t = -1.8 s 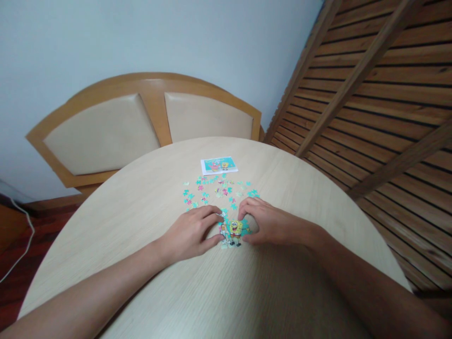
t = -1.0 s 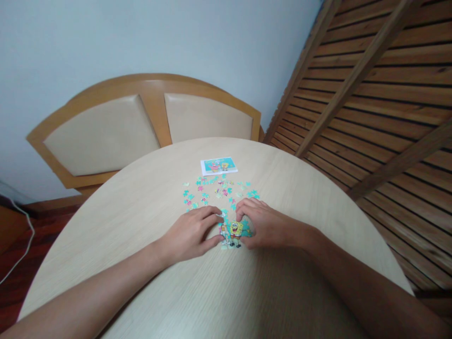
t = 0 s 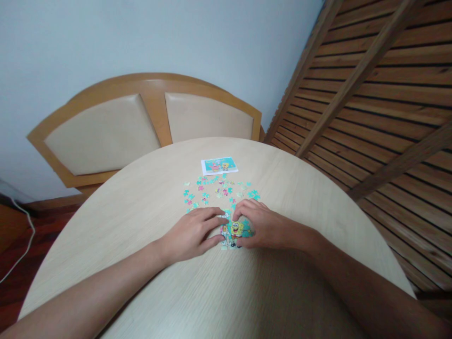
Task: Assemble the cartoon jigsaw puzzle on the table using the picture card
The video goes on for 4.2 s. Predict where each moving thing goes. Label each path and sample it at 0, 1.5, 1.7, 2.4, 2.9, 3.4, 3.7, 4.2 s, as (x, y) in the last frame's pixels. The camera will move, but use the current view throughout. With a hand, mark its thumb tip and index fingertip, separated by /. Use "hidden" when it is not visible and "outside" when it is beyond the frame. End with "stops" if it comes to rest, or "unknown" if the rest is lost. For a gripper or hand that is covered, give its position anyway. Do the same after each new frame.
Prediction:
right hand: (239, 245)/(235, 224) (235, 249)/(236, 237) (234, 249)/(234, 237) (234, 247)/(234, 239) (234, 247)/(234, 240) (234, 248)/(233, 238) (234, 249)/(234, 245) (244, 247)/(244, 249)

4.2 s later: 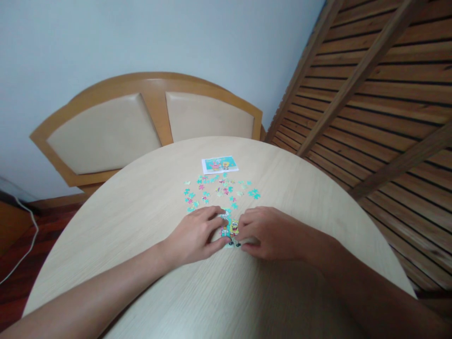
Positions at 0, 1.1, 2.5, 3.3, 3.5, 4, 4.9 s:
partly assembled SpongeBob puzzle section: (232, 230) (234, 231) (236, 232) (238, 233) (238, 234) (241, 238) (242, 238)
left hand: (229, 239)/(228, 229) (226, 256)/(237, 236) (224, 258)/(238, 233) (221, 263)/(238, 235) (223, 266)/(238, 239) (226, 267)/(243, 242) (217, 216)/(221, 201)
right hand: (244, 245)/(244, 247) (243, 237)/(236, 237) (246, 233)/(242, 237) (240, 220)/(236, 224) (238, 205)/(231, 193) (233, 207)/(230, 186) (237, 205)/(225, 194)

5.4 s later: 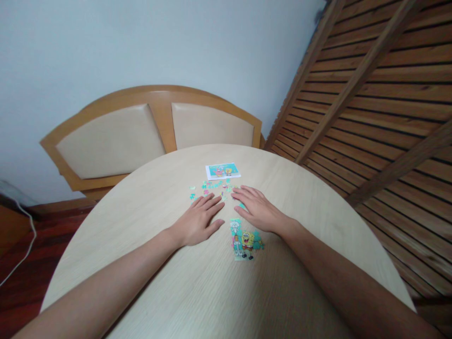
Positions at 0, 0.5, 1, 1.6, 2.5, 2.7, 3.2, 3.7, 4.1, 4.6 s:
partly assembled SpongeBob puzzle section: (245, 241) (245, 241) (245, 241) (245, 241) (241, 233) (240, 233) (241, 233) (243, 234) (243, 234) (244, 231)
pink and white puzzle piece: hidden hidden hidden (223, 221) (226, 228) (225, 227) (227, 230) (228, 229) (229, 228) (232, 225)
left hand: (223, 222)/(226, 205) (222, 218)/(222, 202) (218, 216)/(219, 202) (224, 226)/(225, 221) (227, 230)/(230, 229) (228, 230)/(230, 228) (232, 234)/(230, 235) (232, 239)/(235, 238) (221, 224)/(229, 207) (221, 225)/(229, 216)
right hand: (235, 208)/(229, 196) (233, 203)/(231, 192) (227, 200)/(224, 191) (236, 259)/(229, 224) (234, 249)/(228, 219) (233, 249)/(227, 220) (234, 247)/(228, 221) (236, 218)/(232, 200) (233, 230)/(227, 205) (238, 250)/(232, 220)

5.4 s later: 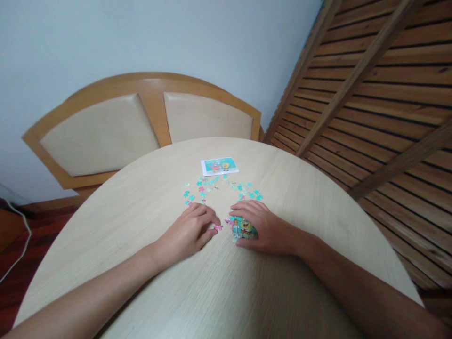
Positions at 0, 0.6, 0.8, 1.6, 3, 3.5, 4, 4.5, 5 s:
pink puzzle piece: (218, 228) (223, 231) (223, 229) (225, 228) (229, 226) (230, 227) (229, 228) stops
teal and pink puzzle piece: hidden (203, 201) (203, 201) (203, 201) (203, 201) (203, 201) (208, 209) (214, 218) (213, 216)
left hand: (216, 230)/(220, 229) (221, 232)/(223, 234) (223, 232)/(227, 229) (229, 232)/(226, 228) (226, 238)/(231, 234) (226, 239)/(234, 234) (206, 210)/(208, 206) (211, 218)/(219, 218) (211, 216)/(213, 217)
right hand: (236, 247)/(230, 217) (235, 247)/(229, 218) (233, 246)/(229, 218) (232, 246)/(228, 220) (245, 211)/(243, 201) (248, 206)/(244, 202) (250, 205)/(247, 200) (250, 205)/(247, 200) (238, 228)/(233, 214)

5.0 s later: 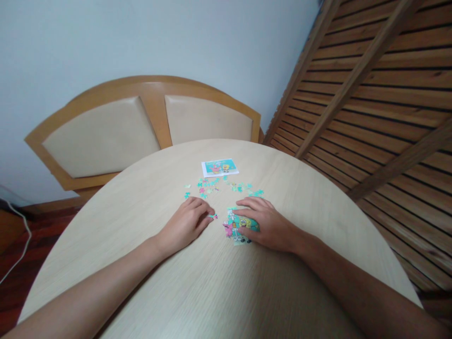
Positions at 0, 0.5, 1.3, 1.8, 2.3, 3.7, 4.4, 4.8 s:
teal and pink puzzle piece: (213, 217) (214, 219) (215, 220) (219, 222) (222, 225) (223, 226) hidden hidden
left hand: (212, 217)/(213, 218) (212, 219)/(216, 217) (213, 219)/(214, 219) (217, 221)/(218, 224) (221, 221)/(223, 224) (221, 229)/(225, 227) (222, 233)/(228, 223) (222, 233)/(230, 216)
right hand: (238, 229)/(233, 215) (238, 234)/(230, 218) (237, 233)/(229, 218) (236, 236)/(225, 222) (235, 239)/(225, 225) (235, 239)/(228, 229) (255, 205)/(253, 201) (259, 208)/(257, 212)

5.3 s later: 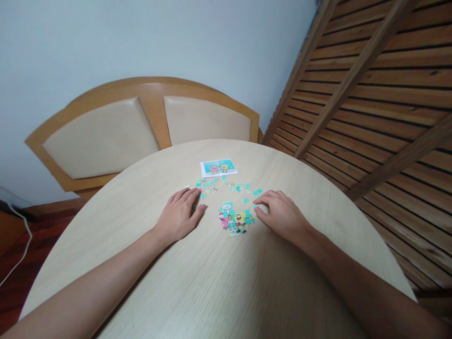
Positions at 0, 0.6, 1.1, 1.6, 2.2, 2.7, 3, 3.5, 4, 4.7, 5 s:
pink puzzle piece: hidden hidden (216, 225) (215, 227) (220, 226) (222, 227) (222, 226) (224, 224) stops
left hand: (204, 205)/(202, 192) (203, 210)/(199, 213) (215, 228)/(219, 225) (216, 229)/(215, 228) (221, 229)/(219, 227) (221, 230)/(222, 230) (221, 232)/(224, 232) (221, 231)/(226, 224) (224, 233)/(226, 234) (223, 239)/(224, 239) (225, 242)/(226, 235)
right hand: (257, 206)/(254, 206) (257, 209)/(256, 207) (257, 208)/(253, 205) (243, 214)/(240, 213) (236, 226)/(231, 222) (238, 226)/(235, 221) (238, 226)/(236, 221) (240, 218)/(241, 223) (231, 232)/(232, 233) (234, 237)/(228, 225) (235, 236)/(228, 225)

